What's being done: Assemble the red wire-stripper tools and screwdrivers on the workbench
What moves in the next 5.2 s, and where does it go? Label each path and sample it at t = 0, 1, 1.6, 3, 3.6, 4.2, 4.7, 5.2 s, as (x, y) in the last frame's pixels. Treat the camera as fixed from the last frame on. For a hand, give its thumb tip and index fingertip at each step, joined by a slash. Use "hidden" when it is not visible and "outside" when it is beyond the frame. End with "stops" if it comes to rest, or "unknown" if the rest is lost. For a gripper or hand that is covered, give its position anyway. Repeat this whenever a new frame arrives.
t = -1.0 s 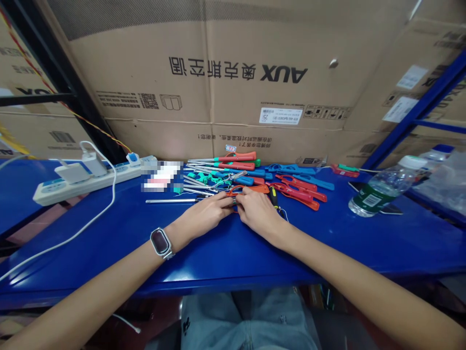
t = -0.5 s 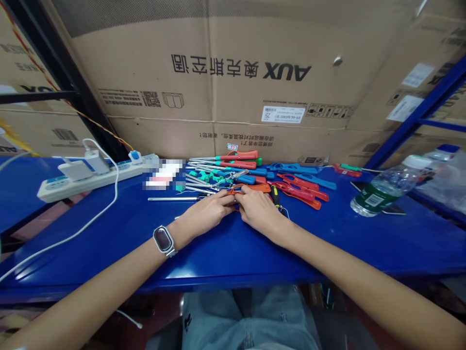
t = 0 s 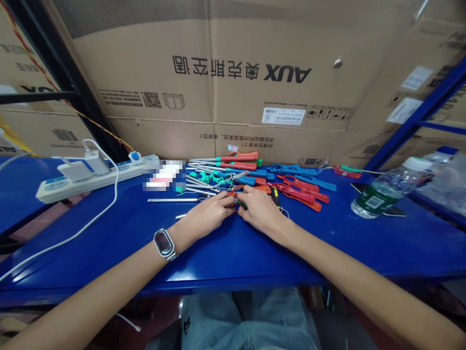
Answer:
left hand: (232, 210)/(231, 216) (231, 210)/(236, 208) (234, 212)/(237, 211) (242, 213)/(239, 202) (243, 213)/(241, 204) (242, 215)/(236, 208) (239, 215)/(237, 207) (231, 214)/(236, 207)
right hand: (241, 205)/(238, 205) (239, 207)/(238, 212) (243, 208)/(240, 208) (250, 211)/(245, 208) (254, 211)/(246, 206) (251, 212)/(248, 206) (250, 213)/(248, 204) (243, 210)/(240, 204)

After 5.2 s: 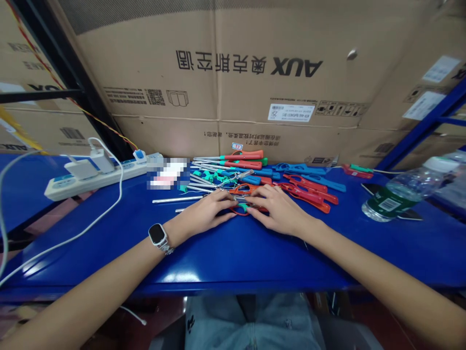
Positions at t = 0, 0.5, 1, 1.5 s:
left hand: (235, 215)/(241, 207) (229, 212)/(237, 208) stops
right hand: (248, 211)/(244, 204) (248, 214)/(247, 211) (264, 210)/(254, 204) (262, 213)/(255, 208)

